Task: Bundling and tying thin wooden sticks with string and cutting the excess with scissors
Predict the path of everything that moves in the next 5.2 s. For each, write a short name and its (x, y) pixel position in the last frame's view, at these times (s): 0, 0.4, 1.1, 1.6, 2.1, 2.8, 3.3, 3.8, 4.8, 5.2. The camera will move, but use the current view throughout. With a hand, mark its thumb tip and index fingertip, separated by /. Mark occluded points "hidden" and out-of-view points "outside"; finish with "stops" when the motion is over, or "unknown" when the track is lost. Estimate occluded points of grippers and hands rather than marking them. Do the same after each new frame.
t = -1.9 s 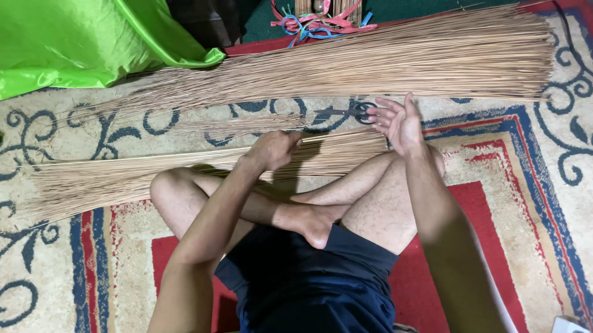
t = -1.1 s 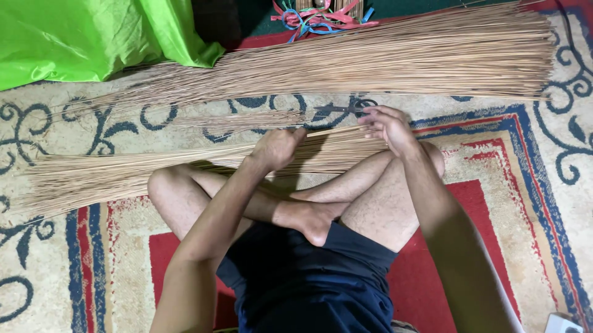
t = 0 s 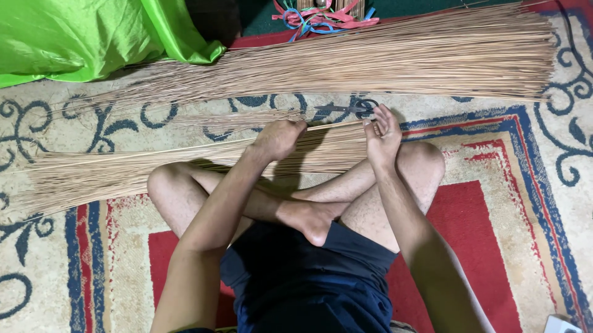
few thin wooden sticks: (222, 144) (214, 143) (231, 138) (305, 139) (311, 140) (337, 140) (360, 138) (379, 148) (400, 138) (378, 140)
left hand: (293, 138)/(298, 134) (299, 145)/(306, 142) (280, 143)/(284, 142) (291, 146)/(297, 143) (289, 147)/(295, 146) (296, 147)/(302, 144) (274, 147)/(276, 146) (287, 150)/(284, 142) (266, 126)/(265, 119) (270, 125)/(271, 117)
right hand: (364, 121)/(382, 103) (329, 141)/(328, 139) (332, 138)/(332, 138) (317, 142)/(316, 141) (321, 145)/(320, 144) (316, 145)/(314, 144) (360, 143)/(358, 142) (306, 139)/(305, 139) (369, 118)/(371, 109) (370, 113)/(373, 104)

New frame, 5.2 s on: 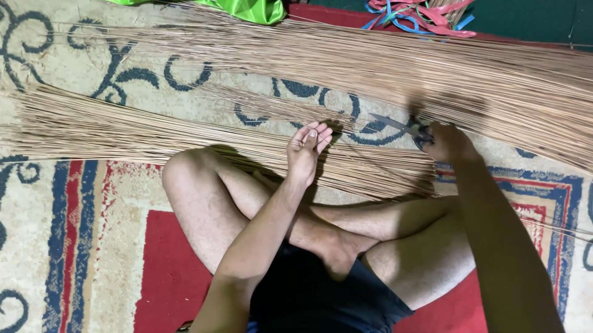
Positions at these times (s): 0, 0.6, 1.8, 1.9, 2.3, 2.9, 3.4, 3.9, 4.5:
black-handled scissors: (408, 130) (369, 111) (344, 112) (344, 112) (346, 99) (368, 114) (373, 117) stops
few thin wooden sticks: (435, 192) (366, 177) (350, 169) (349, 169) (356, 168) (409, 185) (433, 185) (434, 197) (424, 181)
left hand: (314, 132)/(317, 122) (315, 135)/(305, 123) (319, 135)/(310, 123) (319, 135)/(310, 123) (314, 138)/(310, 128) (311, 136)/(310, 129) (285, 122)/(282, 115) (327, 156)/(333, 148) (289, 150)/(287, 145)
right hand: (425, 147)/(431, 136) (368, 133)/(385, 123) (350, 129)/(363, 120) (350, 129)/(361, 120) (362, 122)/(369, 114) (385, 127)/(386, 121) (369, 160)/(363, 162) (345, 162)/(343, 162) (386, 173)/(383, 171)

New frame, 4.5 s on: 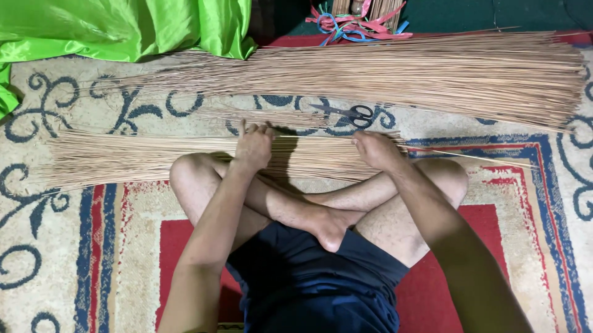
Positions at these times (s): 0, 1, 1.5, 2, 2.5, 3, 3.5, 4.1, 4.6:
few thin wooden sticks: (389, 144) (254, 143) hidden hidden hidden hidden hidden hidden hidden
left hand: (273, 140)/(271, 137) (281, 150)/(287, 145) (277, 155)/(281, 154) (276, 142)/(280, 136) (285, 132)/(282, 105) (284, 129)/(283, 108) (282, 129)/(285, 113) (272, 118)/(280, 112) (270, 120)/(277, 112)
right hand: (357, 145)/(356, 146) (333, 150)/(331, 148) (341, 152)/(338, 151) (337, 146)/(337, 137) (347, 130)/(349, 121) (353, 123)/(355, 112) (340, 121)/(339, 118) (329, 120)/(322, 116) (313, 119)/(319, 107)

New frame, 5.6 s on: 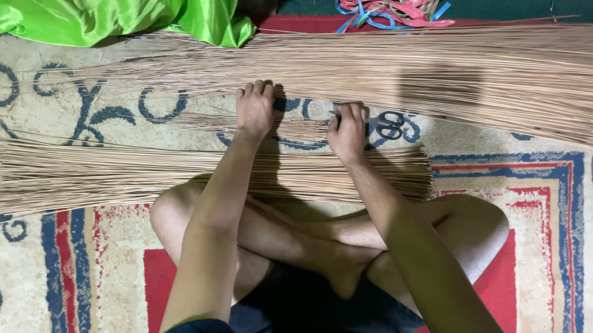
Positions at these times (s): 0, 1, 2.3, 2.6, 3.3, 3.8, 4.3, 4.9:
single thin wooden stick: (296, 96) (316, 106) (354, 164) (335, 167) (261, 174) hidden hidden hidden
left hand: (273, 102)/(269, 92) (292, 125)/(298, 120) (270, 166)/(269, 166) (329, 177)/(328, 178) (314, 180)/(313, 179) (327, 165)/(322, 168) (322, 169)/(323, 168) (318, 156)/(317, 153)
right hand: (334, 122)/(336, 110) (327, 129)/(325, 110) (389, 168)/(390, 165) (341, 175)/(340, 171) (357, 176)/(356, 173) (427, 179)/(420, 174) (424, 184)/(419, 176) (457, 166)/(462, 155)

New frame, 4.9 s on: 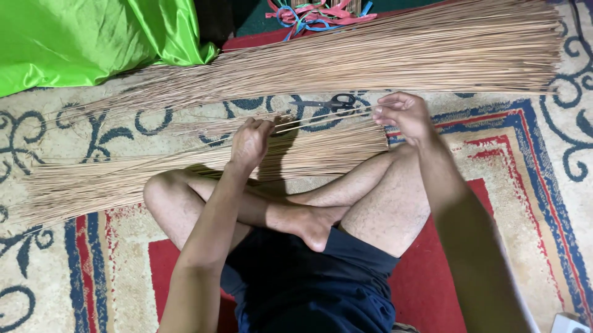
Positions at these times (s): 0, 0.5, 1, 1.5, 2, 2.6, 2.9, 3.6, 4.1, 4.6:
few thin wooden sticks: (222, 138) (217, 139) (225, 122) (227, 118) (216, 123) (219, 125) (214, 129) (239, 141) (261, 139) (295, 141)
left hand: (272, 130)/(272, 129) (271, 130)/(270, 130) (269, 122)/(280, 116) (273, 116)/(277, 116) (273, 117)/(271, 123) (266, 123)/(264, 128) (270, 129)/(273, 131) (264, 141)/(267, 143) (272, 146)/(275, 145) (283, 148)/(287, 145)
right hand: (377, 111)/(380, 102) (378, 107)/(391, 97) (386, 112)/(397, 102) (387, 112)/(398, 105) (388, 114)/(393, 102) (411, 113)/(388, 103) (375, 108)/(384, 90) (330, 138)/(331, 139) (317, 143)/(315, 143) (306, 146)/(306, 146)

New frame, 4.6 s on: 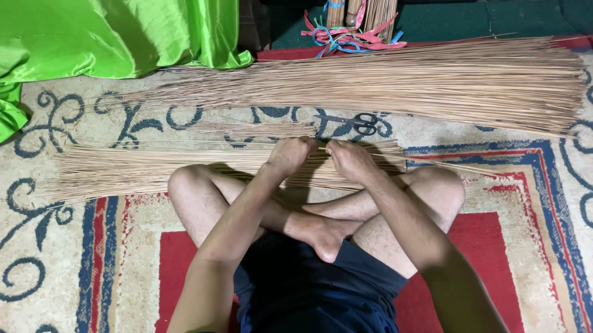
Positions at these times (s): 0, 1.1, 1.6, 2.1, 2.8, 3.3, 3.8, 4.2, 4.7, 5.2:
black-handled scissors: (352, 122) (352, 122) (352, 122) (352, 122) (352, 122) (351, 121) (338, 117) (308, 117) (300, 120) (301, 120)
few thin wooden sticks: (320, 148) (382, 146) (384, 153) (387, 159) (396, 164) (368, 166) (329, 160) (317, 156) (312, 155) (312, 155)
left hand: (308, 153)/(311, 151) (286, 148)/(290, 147) (301, 153)/(302, 152) (290, 147)/(290, 149) (282, 136)/(283, 129) (285, 139)/(287, 133) (289, 139)/(284, 136) (290, 138)/(286, 134) stops
right hand: (331, 154)/(330, 154) (377, 154)/(375, 153) (353, 154)/(354, 156) (309, 153)/(307, 154) (307, 146)/(305, 148) (368, 128)/(369, 123) (347, 128)/(351, 120) (319, 127)/(330, 119) (310, 124)/(326, 116) (311, 125)/(327, 114)

